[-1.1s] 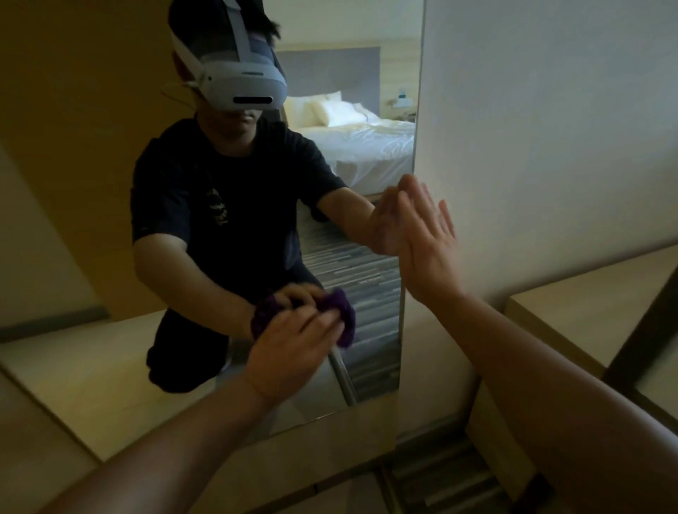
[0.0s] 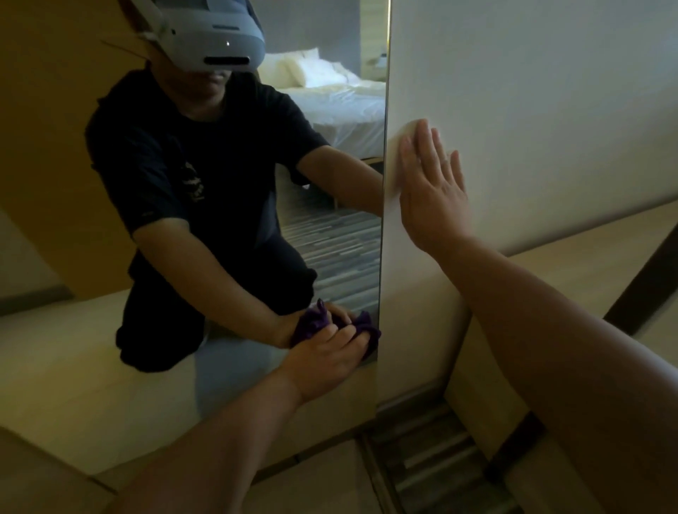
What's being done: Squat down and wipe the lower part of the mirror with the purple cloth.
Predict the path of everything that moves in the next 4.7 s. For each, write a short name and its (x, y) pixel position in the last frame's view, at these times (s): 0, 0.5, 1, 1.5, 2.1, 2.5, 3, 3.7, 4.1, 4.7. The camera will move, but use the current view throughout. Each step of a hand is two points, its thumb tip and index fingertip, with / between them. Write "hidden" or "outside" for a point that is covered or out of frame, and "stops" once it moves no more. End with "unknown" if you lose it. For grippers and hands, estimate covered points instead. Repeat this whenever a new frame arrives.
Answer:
purple cloth: (341, 335) (169, 336) outside (108, 413) (130, 471) (120, 374) (190, 419) (207, 318) (259, 395) (245, 375)
left hand: (346, 347)/(364, 332) (181, 351)/(197, 323) outside (129, 424)/(137, 408) (136, 485)/(162, 463) (136, 380)/(149, 363) (202, 428)/(218, 413) (230, 323)/(237, 312) (273, 400)/(283, 391) (259, 378)/(273, 365)
right hand: (407, 187)/(409, 136) (273, 277)/(274, 222) (158, 326)/(133, 280) (165, 310)/(131, 273) (156, 311)/(124, 273) (229, 337)/(209, 292) (232, 321)/(217, 288) (308, 304)/(297, 272) (302, 297)/(288, 281) (328, 294)/(317, 266)

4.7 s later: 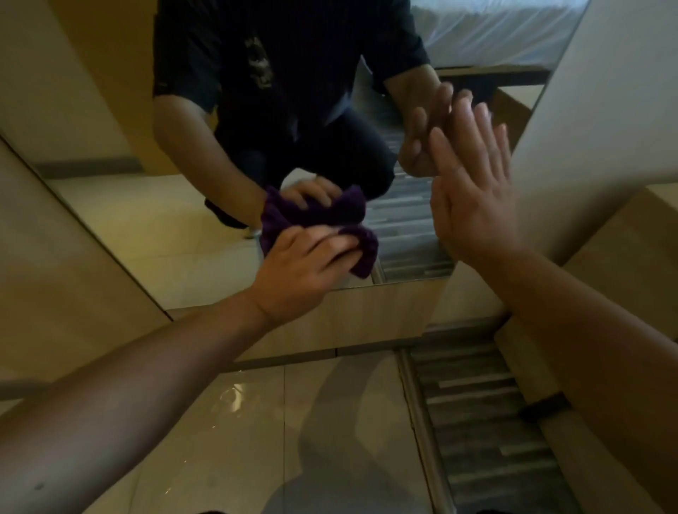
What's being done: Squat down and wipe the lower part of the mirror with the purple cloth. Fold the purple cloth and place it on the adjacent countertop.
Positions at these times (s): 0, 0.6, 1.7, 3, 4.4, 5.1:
purple cloth: (326, 244) (374, 265) (464, 180) (388, 338) hidden hidden
left hand: (340, 251)/(357, 241) (390, 287)/(398, 266) (485, 192)/(498, 182) (398, 331)/(402, 339) unknown
right hand: (444, 168)/(444, 124) (467, 134)/(478, 93) (516, 190)/(532, 152) (511, 199)/(534, 155) unknown

